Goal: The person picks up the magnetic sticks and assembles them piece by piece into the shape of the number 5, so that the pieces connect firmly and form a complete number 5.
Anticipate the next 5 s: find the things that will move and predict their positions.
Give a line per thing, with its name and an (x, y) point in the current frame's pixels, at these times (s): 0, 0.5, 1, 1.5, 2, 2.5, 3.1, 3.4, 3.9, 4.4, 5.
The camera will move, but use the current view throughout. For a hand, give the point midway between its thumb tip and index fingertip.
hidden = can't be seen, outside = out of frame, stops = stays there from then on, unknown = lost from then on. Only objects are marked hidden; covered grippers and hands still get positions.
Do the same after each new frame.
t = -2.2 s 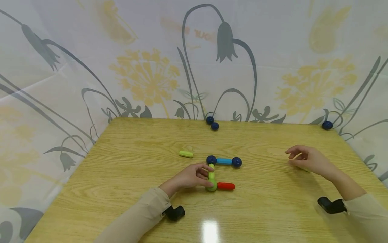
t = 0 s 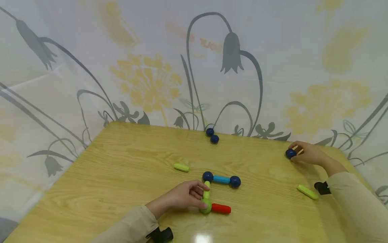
dark blue magnetic ball: (290, 154) (275, 168) (263, 182) (249, 195) (240, 203) (238, 204) (238, 203) (238, 203) (238, 199) stops
lime green magnetic stick: (307, 192) (307, 192) (307, 192) (307, 192) (307, 192) (307, 192) (307, 192) (307, 192) (307, 189) (306, 193) (295, 196)
multicolored magnetic stick and ball assembly: (219, 209) (219, 209) (219, 209) (219, 209) (219, 209) (219, 209) (219, 209) (219, 209) (220, 200) (220, 196) (221, 195)
left hand: (209, 197) (210, 196) (212, 195) (211, 194) (211, 191) (211, 191) (212, 190) (212, 190) (213, 187) stops
right hand: (289, 154) (274, 169) (264, 182) (249, 196) (240, 204) (240, 203) (270, 190) (288, 187) (305, 184) (301, 189) (290, 193)

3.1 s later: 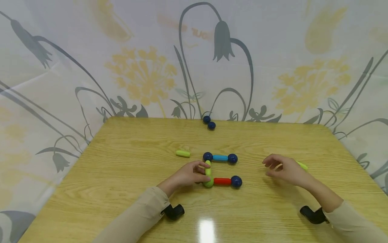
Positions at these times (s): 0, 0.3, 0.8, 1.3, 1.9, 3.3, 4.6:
lime green magnetic stick: (301, 165) (301, 165) (296, 163) (296, 167) (286, 170) (248, 189) (238, 191)
left hand: (212, 172) (212, 172) (213, 170) (212, 167) (212, 167) (212, 166) (209, 156)
right hand: (265, 168) (280, 164) (295, 160) (292, 165) (282, 169) (245, 182) (236, 178)

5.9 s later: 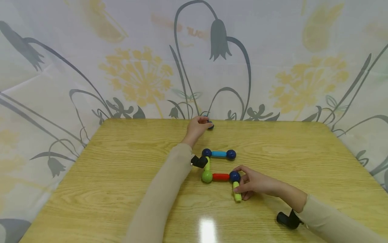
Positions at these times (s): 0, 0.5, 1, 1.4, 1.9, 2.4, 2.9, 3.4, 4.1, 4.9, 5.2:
dark blue magnetic ball: (210, 126) (210, 125) (209, 131) (205, 132) (206, 141) (206, 158) (216, 174) (228, 189) (233, 197) stops
left hand: (213, 121) (216, 122) (213, 130) (209, 132) (209, 140) (211, 158) (220, 173) (231, 188) (235, 196) (224, 181) (213, 171)
right hand: (234, 180) (234, 181) (234, 181) (234, 180) (234, 179) (234, 178) (233, 173) stops

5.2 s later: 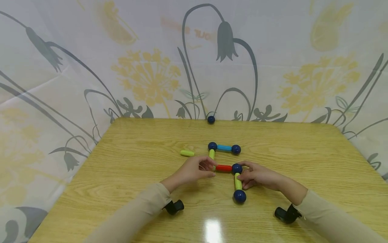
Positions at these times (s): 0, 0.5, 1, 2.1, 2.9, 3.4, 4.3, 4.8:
lime green magnetic stick: (187, 153) (187, 153) (187, 153) (191, 157) (206, 170) (214, 182) (225, 195) (225, 196)
left hand: (218, 170) (204, 158) (194, 152) (194, 156) (208, 170) (217, 181) (227, 194) (227, 193)

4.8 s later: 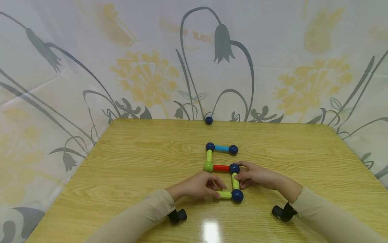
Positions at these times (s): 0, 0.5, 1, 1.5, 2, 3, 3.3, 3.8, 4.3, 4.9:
dark blue magnetic ball: (209, 120) (209, 120) (209, 120) (209, 120) (209, 120) (208, 124) (204, 129) (194, 139) (195, 149) hidden
left hand: (224, 192) (219, 180) (214, 161) (209, 142) (209, 128) (212, 123) (208, 129) (199, 138) (200, 150) unknown

